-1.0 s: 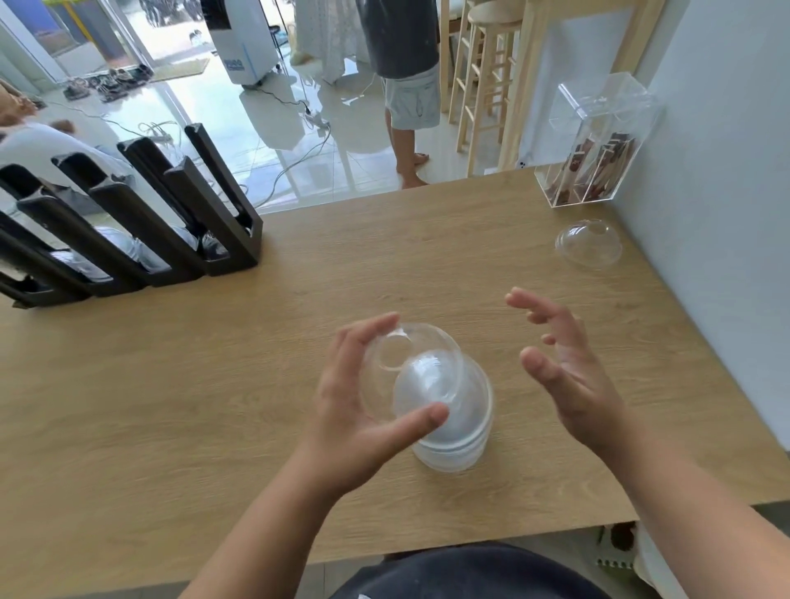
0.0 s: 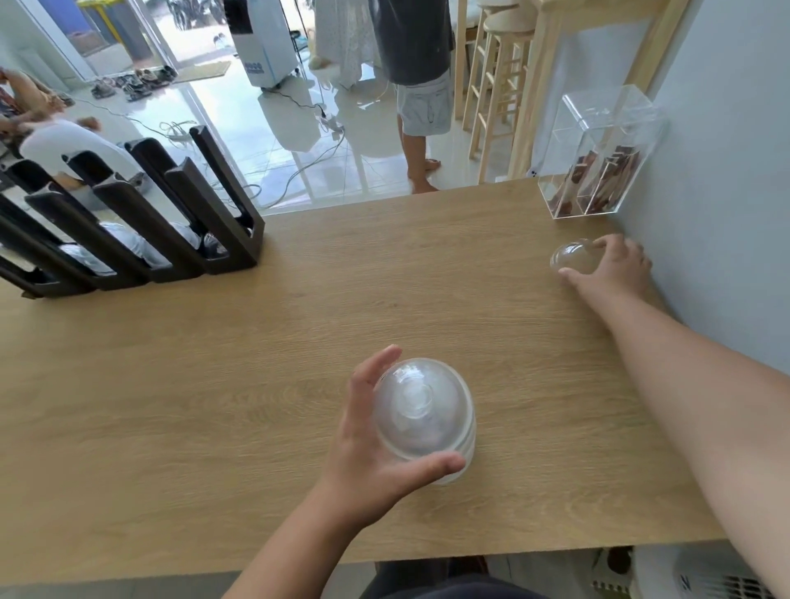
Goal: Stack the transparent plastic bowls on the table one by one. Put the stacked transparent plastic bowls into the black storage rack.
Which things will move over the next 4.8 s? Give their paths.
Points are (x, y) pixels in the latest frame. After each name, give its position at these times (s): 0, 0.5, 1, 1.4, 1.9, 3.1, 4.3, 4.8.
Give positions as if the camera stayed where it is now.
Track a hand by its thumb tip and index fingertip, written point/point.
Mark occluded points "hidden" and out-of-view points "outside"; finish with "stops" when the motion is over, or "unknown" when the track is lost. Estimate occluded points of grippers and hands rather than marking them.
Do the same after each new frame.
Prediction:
transparent plastic bowl: (580, 259) (545, 316) (403, 436) (443, 429) hidden hidden hidden hidden
stack of transparent plastic bowls: (431, 427) (431, 427) (431, 427) (447, 426) (498, 423) (133, 97) (145, 137) (189, 198)
left hand: (462, 466)/(399, 350) (436, 491)/(366, 368) (420, 496)/(381, 418) (413, 494)/(405, 433) (440, 476)/(435, 448) (131, 173)/(114, 163) (171, 190)/(161, 182) (210, 244)/(201, 234)
right hand: (562, 270)/(596, 247) (529, 335)/(551, 293) (411, 472)/(386, 381) (443, 459)/(425, 379) (518, 456)/(530, 372) (94, 92)/outside (83, 106)/(44, 53) (147, 169)/(127, 138)

